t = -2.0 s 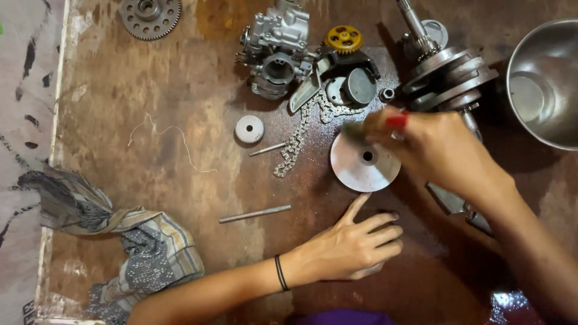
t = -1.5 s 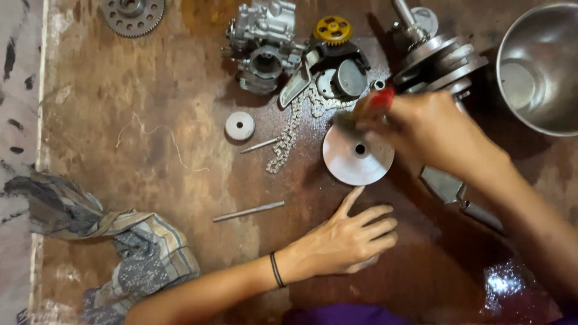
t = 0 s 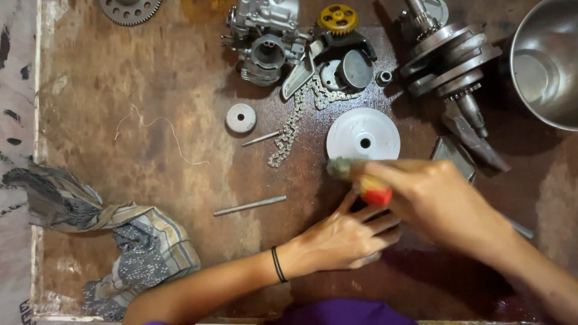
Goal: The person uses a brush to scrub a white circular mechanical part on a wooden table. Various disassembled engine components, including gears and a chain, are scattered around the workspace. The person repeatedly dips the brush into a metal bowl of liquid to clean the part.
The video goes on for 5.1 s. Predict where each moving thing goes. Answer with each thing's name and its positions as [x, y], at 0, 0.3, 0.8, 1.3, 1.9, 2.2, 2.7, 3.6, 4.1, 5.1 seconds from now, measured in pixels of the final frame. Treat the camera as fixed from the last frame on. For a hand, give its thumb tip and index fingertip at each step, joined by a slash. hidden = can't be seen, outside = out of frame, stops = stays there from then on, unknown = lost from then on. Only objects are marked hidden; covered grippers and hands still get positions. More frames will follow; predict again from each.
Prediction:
paintbrush with red-tipped yellow handle: [359, 179] [373, 166] [410, 171] [428, 170] [426, 137] [417, 104] [390, 125] [356, 116] [371, 165] [411, 161]
left hand: [371, 254]/[394, 234] [376, 251]/[395, 232] [377, 253]/[396, 232] [379, 253]/[395, 233] [378, 252]/[395, 233] [378, 252]/[395, 233] [380, 254]/[395, 236] [377, 251]/[390, 236] [378, 250]/[394, 232] [383, 250]/[394, 233]
right hand: [399, 200]/[365, 164] [381, 188]/[369, 169] [399, 190]/[396, 175] [405, 184]/[409, 159] [405, 152]/[403, 136] [409, 130]/[404, 117] [384, 143]/[381, 138] [366, 133]/[360, 117] [384, 177]/[373, 155] [403, 175]/[401, 153]

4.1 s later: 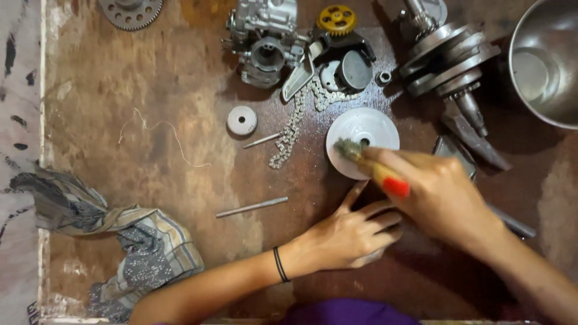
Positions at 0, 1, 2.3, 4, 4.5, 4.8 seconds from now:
paintbrush with red-tipped yellow handle: [370, 166] [411, 161] [401, 194] [377, 188] stops
left hand: [379, 251]/[395, 232] [384, 251]/[395, 234] [385, 251]/[396, 234] [377, 237]/[389, 222] unknown
right hand: [384, 178]/[372, 156] [403, 175]/[400, 153] [408, 196]/[389, 176] [397, 188]/[382, 163] [388, 181]/[375, 166] [391, 182]/[383, 165]

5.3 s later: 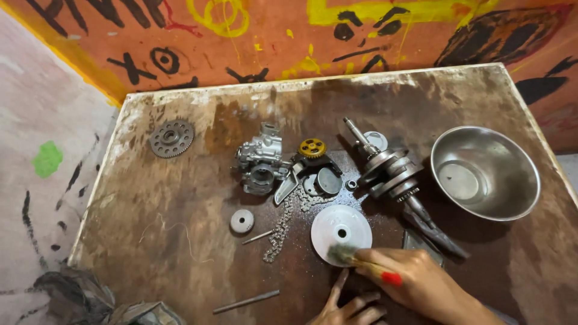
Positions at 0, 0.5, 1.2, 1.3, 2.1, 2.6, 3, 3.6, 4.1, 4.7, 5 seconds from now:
paintbrush with red-tipped yellow handle: [364, 265] [371, 247] [359, 254] [368, 238] [507, 149] [447, 172] [347, 204] [343, 207] [325, 233] [355, 257] [377, 261]
right hand: [371, 268]/[361, 251] [371, 264]/[365, 246] [364, 263]/[359, 252] [365, 255]/[360, 241] [492, 157]/[507, 151] [441, 184]/[438, 166] [349, 220]/[345, 207] [342, 225]/[342, 214] [330, 245]/[325, 227] [352, 264]/[357, 254] [367, 268]/[372, 257]

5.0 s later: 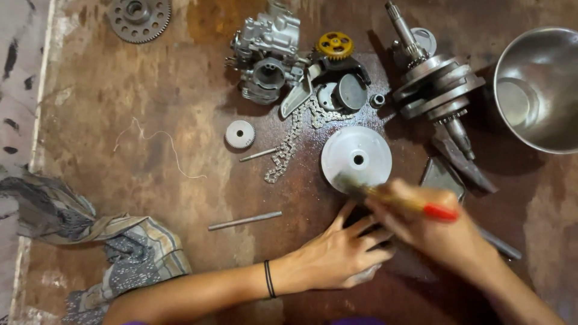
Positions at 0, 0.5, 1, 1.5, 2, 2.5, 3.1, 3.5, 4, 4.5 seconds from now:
paintbrush with red-tipped yellow handle: [393, 199] [413, 183] [419, 167] [416, 149] [391, 115] [351, 140] [348, 209] [358, 188] [362, 209] [362, 196]
right hand: [381, 205]/[387, 193] [396, 187]/[398, 171] [398, 174]/[405, 161] [395, 169]/[400, 155] [383, 141]/[380, 124] [363, 160]/[352, 135] [369, 188]/[331, 174] [372, 181]/[342, 158] [375, 192]/[352, 177] [369, 187]/[347, 164]

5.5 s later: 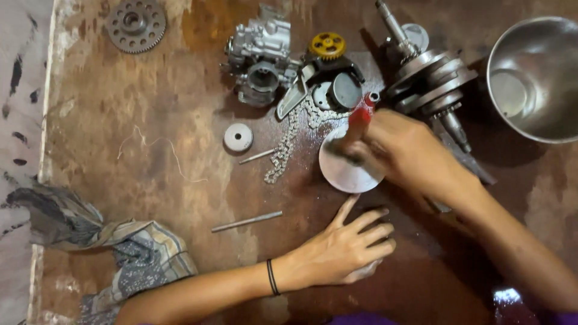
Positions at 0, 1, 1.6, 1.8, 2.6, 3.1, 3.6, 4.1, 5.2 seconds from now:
paintbrush with red-tipped yellow handle: [353, 132] [341, 175] [380, 197] [402, 199] [390, 146] [341, 132] [350, 133] [340, 186] [351, 127]
right hand: [354, 154]/[354, 139] [345, 187]/[353, 169] [378, 198]/[381, 188] [387, 199]/[386, 182] [380, 159]/[385, 148] [352, 159]/[358, 142] [348, 164]/[351, 140] [353, 194]/[342, 171] [347, 142]/[356, 126]

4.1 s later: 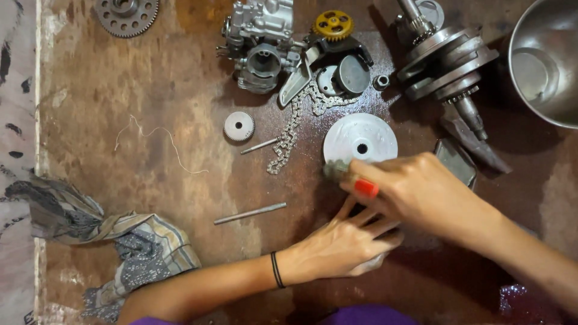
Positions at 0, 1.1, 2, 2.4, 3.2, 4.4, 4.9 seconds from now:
paintbrush with red-tipped yellow handle: [350, 179] [362, 114] [388, 90] [394, 91] [394, 96] [393, 84] [374, 119]
right hand: [364, 187]/[353, 162] [358, 131]/[368, 113] [369, 109]/[379, 104] [369, 115]/[378, 114] [368, 120]/[375, 122] [371, 107]/[382, 102] [361, 131]/[366, 125]

